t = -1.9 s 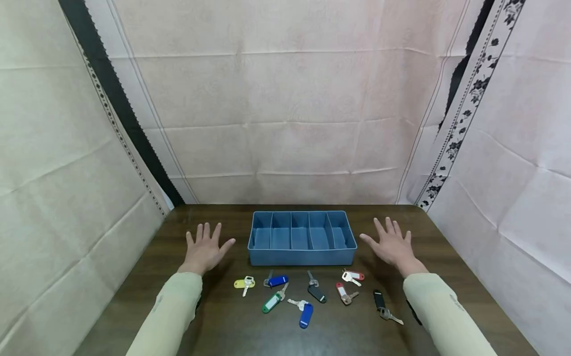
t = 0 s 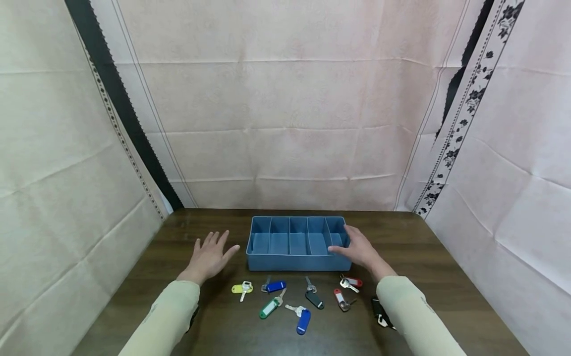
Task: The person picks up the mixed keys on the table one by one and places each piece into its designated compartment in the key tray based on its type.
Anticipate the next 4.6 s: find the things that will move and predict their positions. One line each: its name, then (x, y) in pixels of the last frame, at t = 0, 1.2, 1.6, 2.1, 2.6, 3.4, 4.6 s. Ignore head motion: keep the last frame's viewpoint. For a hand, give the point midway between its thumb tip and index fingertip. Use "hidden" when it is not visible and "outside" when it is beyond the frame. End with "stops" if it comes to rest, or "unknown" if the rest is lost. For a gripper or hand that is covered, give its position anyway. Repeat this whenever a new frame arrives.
left hand: (230, 240) (232, 244) (230, 246) (231, 252) (234, 261) (238, 273) (246, 279)

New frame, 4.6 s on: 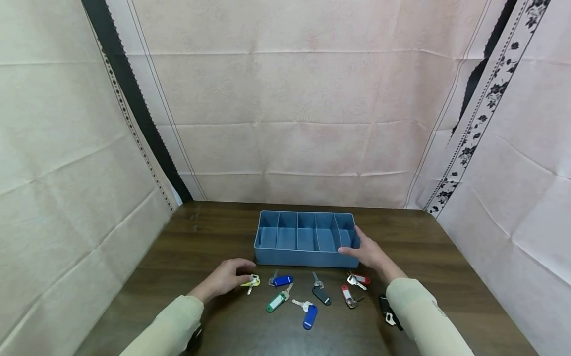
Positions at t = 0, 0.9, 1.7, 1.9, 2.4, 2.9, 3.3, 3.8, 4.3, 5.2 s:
key with yellow tag: (252, 282) (255, 282) (255, 282) (255, 283) (254, 287) (254, 288) (254, 289) (253, 288) (256, 281) (253, 264)
left hand: (253, 273) (256, 277) (256, 279) (255, 280) (255, 280) (255, 279) (254, 279) (253, 279) (253, 274) (246, 259)

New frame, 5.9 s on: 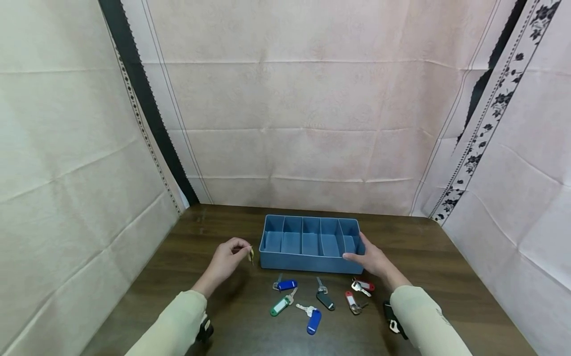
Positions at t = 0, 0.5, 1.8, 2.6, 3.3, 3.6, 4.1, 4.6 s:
key with yellow tag: (252, 255) (257, 245) (269, 224) (274, 223) (277, 252) stops
left hand: (248, 249) (253, 238) (266, 215) (271, 215) (271, 214) (270, 213) stops

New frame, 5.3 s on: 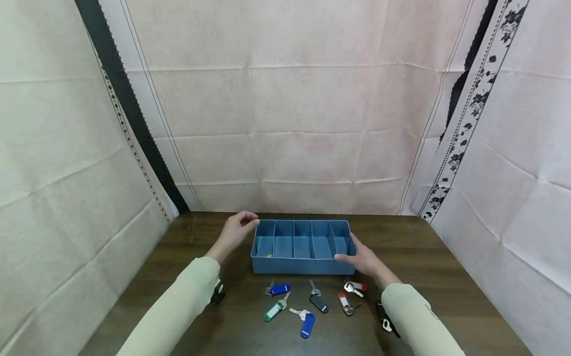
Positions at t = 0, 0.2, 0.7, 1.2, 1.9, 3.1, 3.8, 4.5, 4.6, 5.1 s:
left hand: (256, 219) (255, 222) (252, 227) (253, 235) (253, 252) (265, 285) (269, 290) (271, 292) stops

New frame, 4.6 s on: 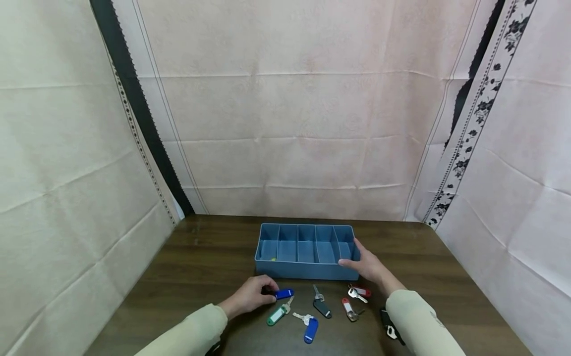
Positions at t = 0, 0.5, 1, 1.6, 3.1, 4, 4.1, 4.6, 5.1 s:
key with blue tag: (284, 294) (284, 293) (284, 294) (283, 292) (275, 286) (282, 267) (282, 264) (283, 253) (286, 241)
left hand: (275, 296) (275, 297) (275, 297) (275, 297) (275, 275) (282, 255) (282, 252) (283, 242) (285, 229)

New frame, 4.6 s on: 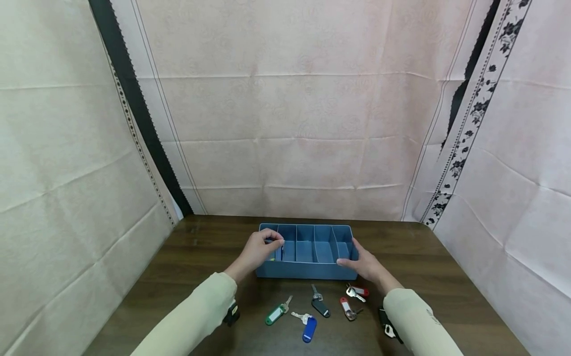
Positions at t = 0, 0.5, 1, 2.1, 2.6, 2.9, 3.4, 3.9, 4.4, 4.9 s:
key with blue tag: (282, 252) (284, 241) (283, 234) (286, 255) (286, 255) (286, 255) (286, 255) (286, 255) (286, 255) hidden
left hand: (281, 241) (283, 229) (283, 222) (282, 222) (281, 222) (280, 220) (286, 223) (293, 230) (296, 241) (296, 255)

